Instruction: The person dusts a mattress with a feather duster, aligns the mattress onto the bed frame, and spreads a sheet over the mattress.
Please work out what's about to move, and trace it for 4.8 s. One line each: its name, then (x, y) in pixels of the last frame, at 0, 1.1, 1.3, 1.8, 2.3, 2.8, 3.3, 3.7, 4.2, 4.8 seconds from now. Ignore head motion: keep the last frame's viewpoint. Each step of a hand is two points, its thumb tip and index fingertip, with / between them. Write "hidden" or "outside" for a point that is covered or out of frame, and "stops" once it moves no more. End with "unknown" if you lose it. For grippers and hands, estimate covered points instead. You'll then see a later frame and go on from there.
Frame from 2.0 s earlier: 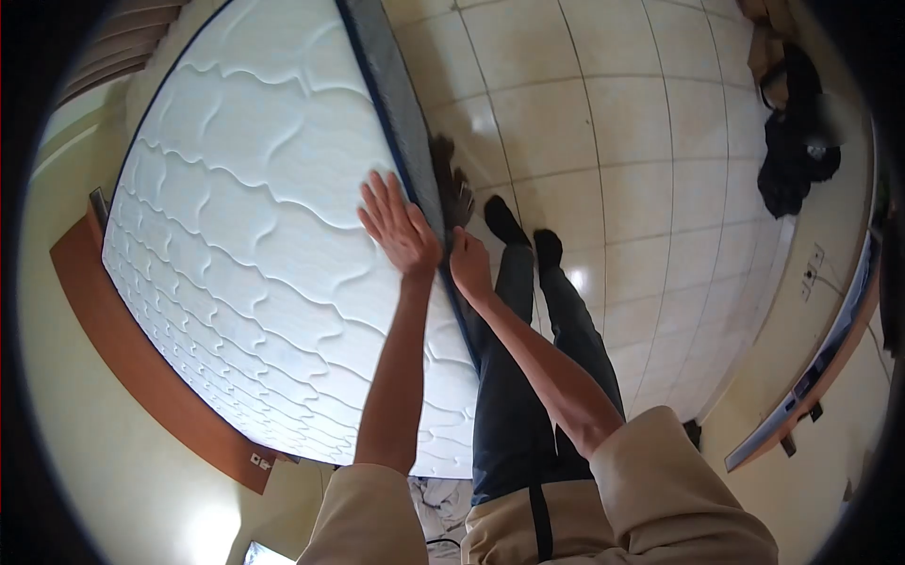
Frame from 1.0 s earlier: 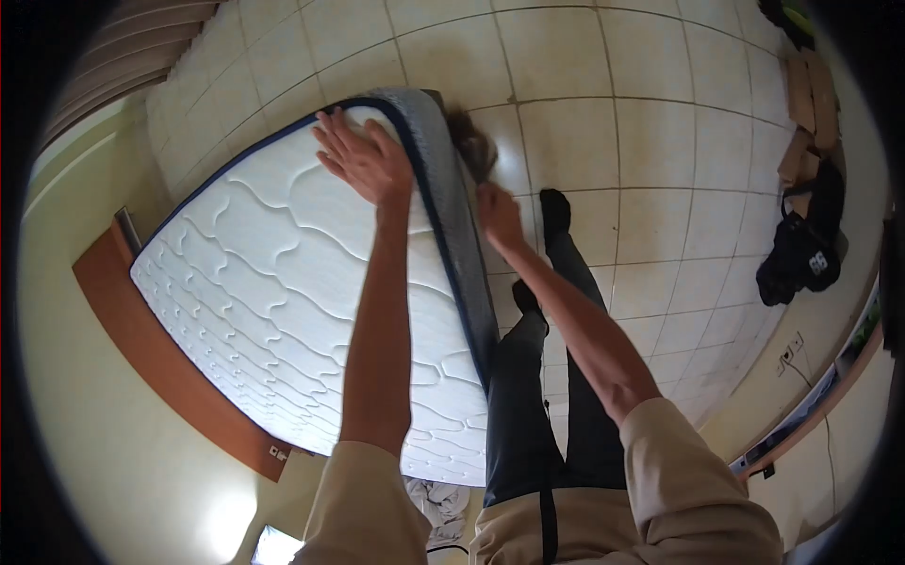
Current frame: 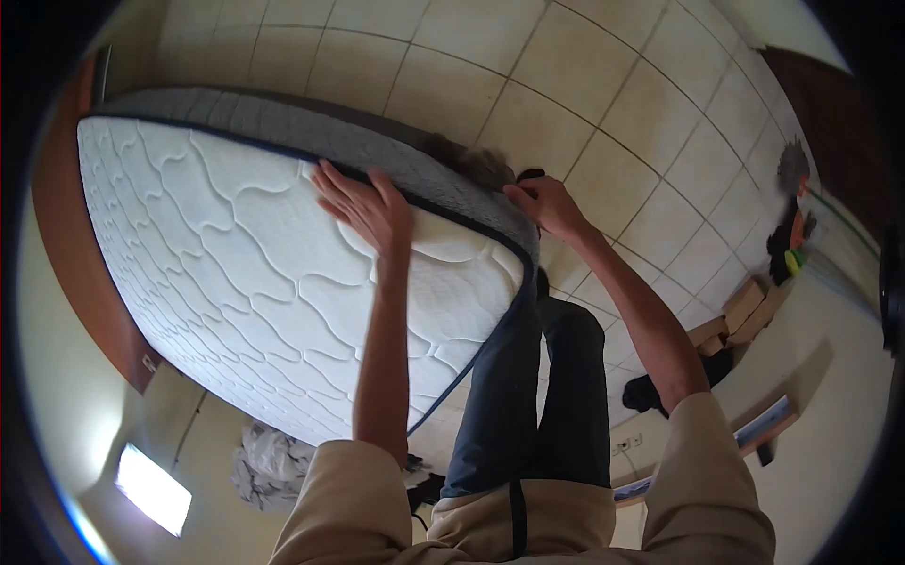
brown feather duster: (477, 167) (361, 132) (415, 165) (458, 274) (474, 322) (493, 317) (482, 354) (584, 283) (525, 297) (515, 305)
left hand: (376, 169)/(324, 166) (281, 107)/(254, 124) (285, 106)/(257, 124) (286, 116)/(268, 121) (357, 143)/(347, 123) (489, 212)/(496, 191) (491, 218)/(499, 195) (504, 258)/(519, 234) (515, 293)/(521, 266) (516, 288)/(530, 265)
right hand: (506, 188)/(520, 203) (406, 139)/(425, 164) (473, 169)/(490, 201) (517, 256)/(538, 278) (533, 325)/(547, 337) (555, 320)/(565, 332) (525, 350)/(533, 350) (593, 327)/(588, 337) (510, 324)/(492, 335) (501, 349)/(486, 359)

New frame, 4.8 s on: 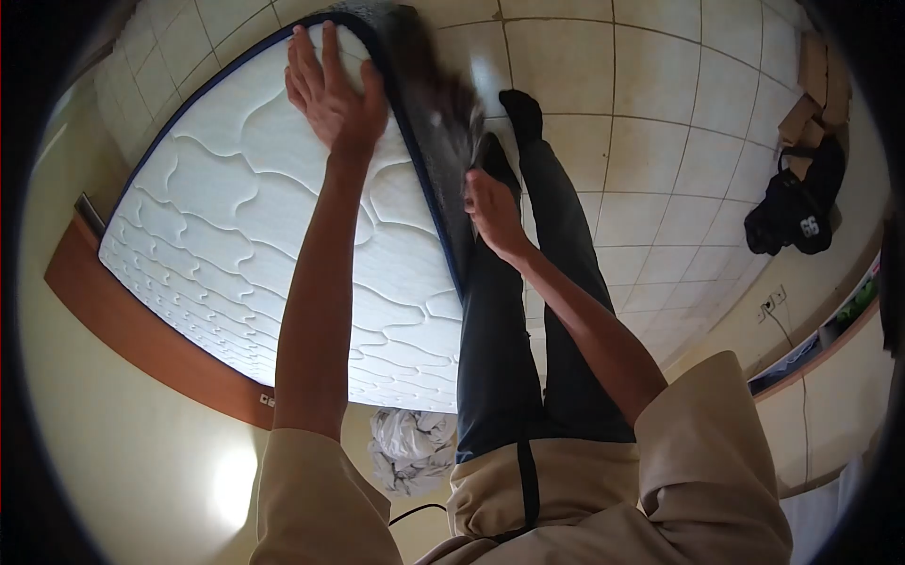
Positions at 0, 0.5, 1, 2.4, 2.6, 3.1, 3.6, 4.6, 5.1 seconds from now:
brown feather duster: (450, 106) (472, 130) (427, 229) (487, 270) (468, 264) (466, 292) (487, 299) (476, 362) (474, 340)
left hand: (371, 63)/(334, 21) (386, 95)/(345, 59) (346, 222)/(326, 189) (436, 283)/(407, 266) (437, 282)/(406, 266) (442, 291)/(410, 270) (436, 291)/(414, 276) (408, 337)/(398, 323) (422, 347)/(410, 331)
right hand: (469, 174)/(466, 203) (484, 214)/(477, 236) (485, 262)/(494, 267) (485, 295)/(485, 311) (483, 311)/(480, 327) (487, 336)/(481, 351) (495, 339)/(491, 348) (499, 353)/(512, 347) (507, 353)/(516, 347)

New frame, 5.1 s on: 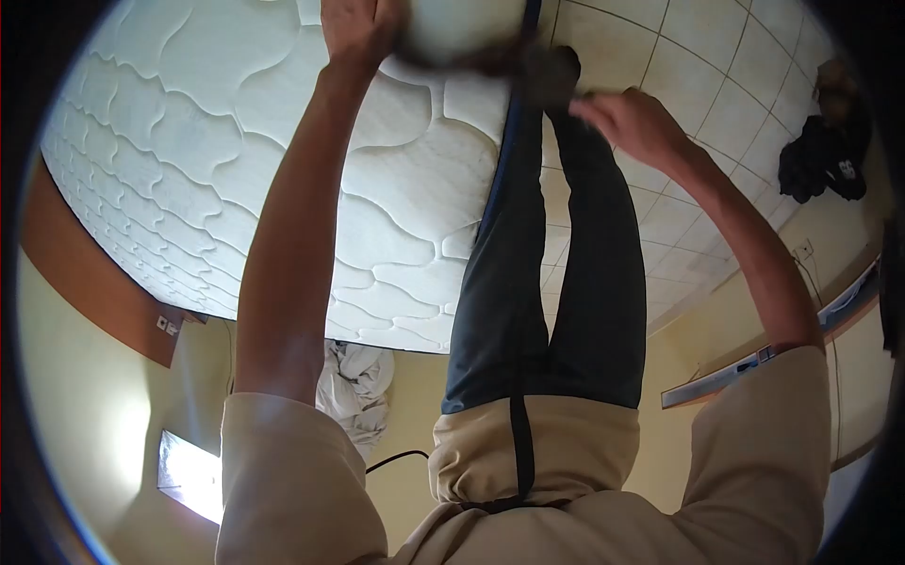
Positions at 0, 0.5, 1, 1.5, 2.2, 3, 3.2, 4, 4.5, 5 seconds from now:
brown feather duster: (498, 65) (558, 45) (573, 97) (517, 120) (477, 179) (479, 204) (471, 198) (486, 233) (560, 200) (497, 197)
left hand: outside outside (459, 40)/outside (476, 43)/outside (431, 54)/(433, 8) (436, 136)/(435, 94) (431, 140)/(434, 97) (434, 181)/(429, 144) (474, 211)/(453, 181) (469, 219)/(458, 191)
right hand: (582, 95)/(591, 101) (581, 115)/(587, 113) (579, 156)/(581, 152) (519, 187)/(514, 200) (543, 199)/(548, 198) (546, 206)/(549, 192) (542, 208)/(541, 193) (553, 221)/(548, 208) (527, 242)/(522, 237) (491, 248)/(490, 251)

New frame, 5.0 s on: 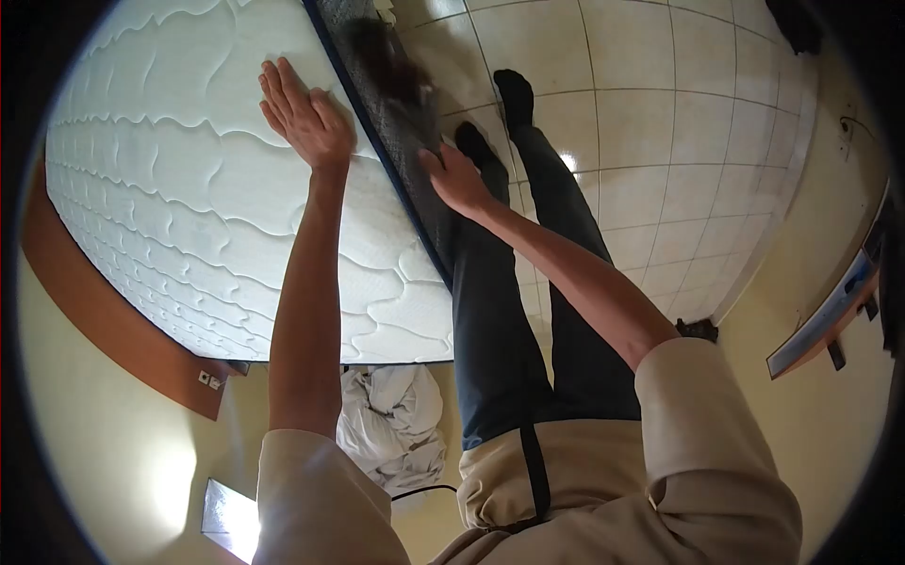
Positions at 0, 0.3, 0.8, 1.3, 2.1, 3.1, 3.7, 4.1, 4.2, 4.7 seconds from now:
brown feather duster: (399, 85) (354, 121) (346, 40) (388, 59) (452, 205) (398, 252) (388, 199) (377, 269) (348, 214) (409, 331)
left hand: (316, 85)/(284, 57) (332, 131)/(310, 99) (333, 198)/(302, 173) (324, 214)/(290, 199) (382, 215)/(341, 199) (369, 265)/(351, 246) (392, 314)/(365, 304) (393, 315)/(362, 306) (393, 318)/(363, 309) (373, 350)/(353, 346)
right hand: (420, 153)/(431, 166) (436, 152)/(452, 158) (411, 81)/(398, 61) (454, 141)/(450, 122) (466, 251)/(468, 274) (472, 245)/(455, 221) (451, 242)/(444, 221) (425, 260)/(415, 240) (423, 256)/(416, 235) (400, 298)/(392, 288)

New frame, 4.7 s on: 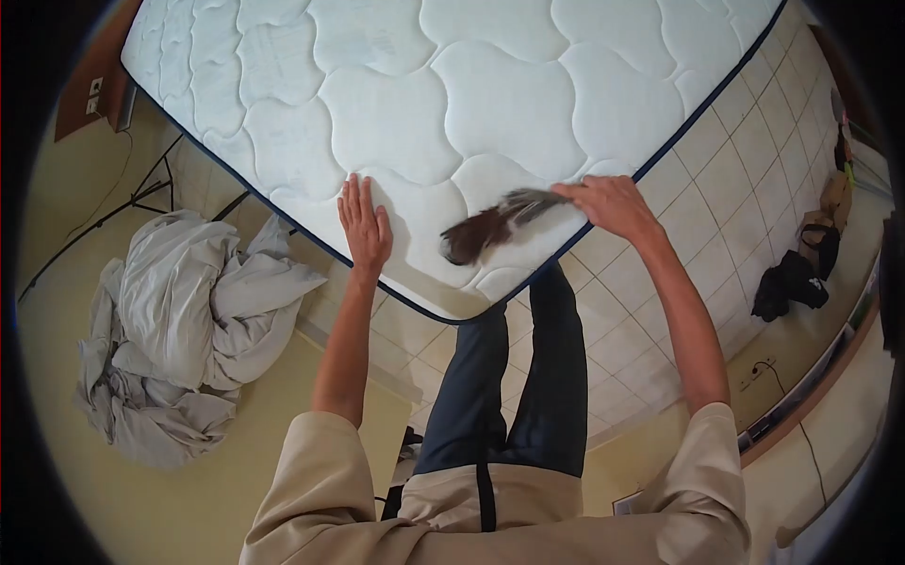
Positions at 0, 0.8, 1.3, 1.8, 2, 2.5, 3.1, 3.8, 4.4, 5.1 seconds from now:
brown feather duster: (502, 222) (509, 182) (526, 207) (532, 279) (541, 281) (595, 363) (529, 366) (431, 539) outside (705, 564)
left hand: (381, 207)/(369, 176) (384, 241)/(367, 215) (392, 241)/(373, 215) (501, 273)/(504, 240) (504, 273)/(507, 240) (388, 347)/(383, 320) (326, 383)/(326, 367) (318, 396)/(329, 376) (497, 555)/(511, 536) (670, 542)/(671, 535)
right hand: (588, 182)/(579, 169) (566, 224)/(556, 204) (570, 250)/(570, 231) (502, 318)/(498, 319) (494, 320)/(478, 322) (559, 387)/(548, 395) (515, 384)/(510, 390) (441, 551)/(427, 534) outside outside

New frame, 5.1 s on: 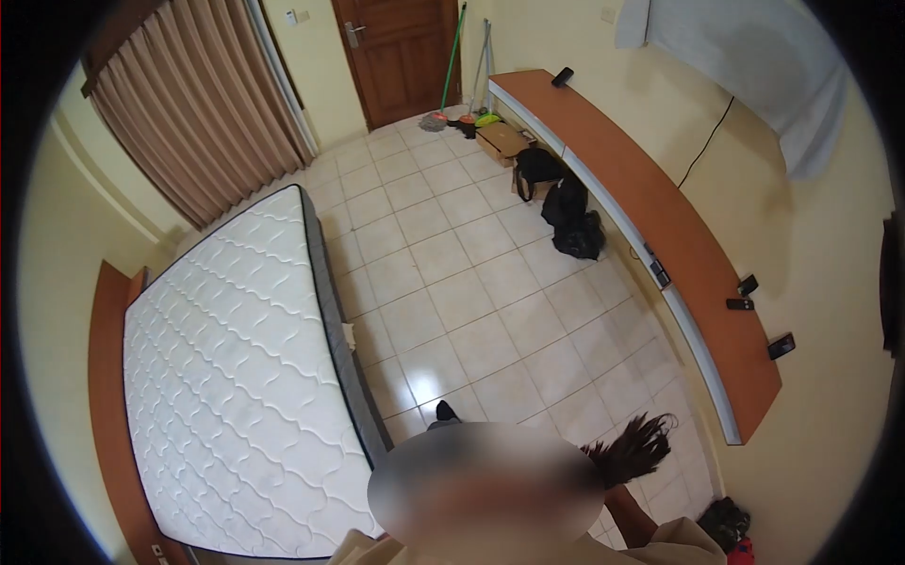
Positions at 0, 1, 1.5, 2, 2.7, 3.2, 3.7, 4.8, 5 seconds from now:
brown feather duster: (626, 453) (611, 183) (608, 151) (607, 128) (626, 177) (623, 208) (584, 255) hidden hidden
white quilted mattress: (226, 388) (226, 388) (226, 388) (226, 388) (226, 388) (226, 388) (226, 388) (278, 402) (287, 400)
left hand: (522, 507)/(527, 501) (525, 260)/(527, 243) (546, 189)/(551, 186) (561, 161)/(559, 162) (581, 178)/(579, 171) (437, 255)/(428, 255) (433, 421)/(438, 422) (383, 464)/(382, 453) (385, 458)/(386, 450)
right hand: (545, 515)/(548, 516) (572, 220)/(571, 227) (570, 163)/(564, 170) (581, 146)/(572, 148) (597, 209)/(591, 202) (591, 247)/(577, 253) (545, 269)/(529, 286) (344, 322)/(349, 331) (343, 317)/(347, 325)

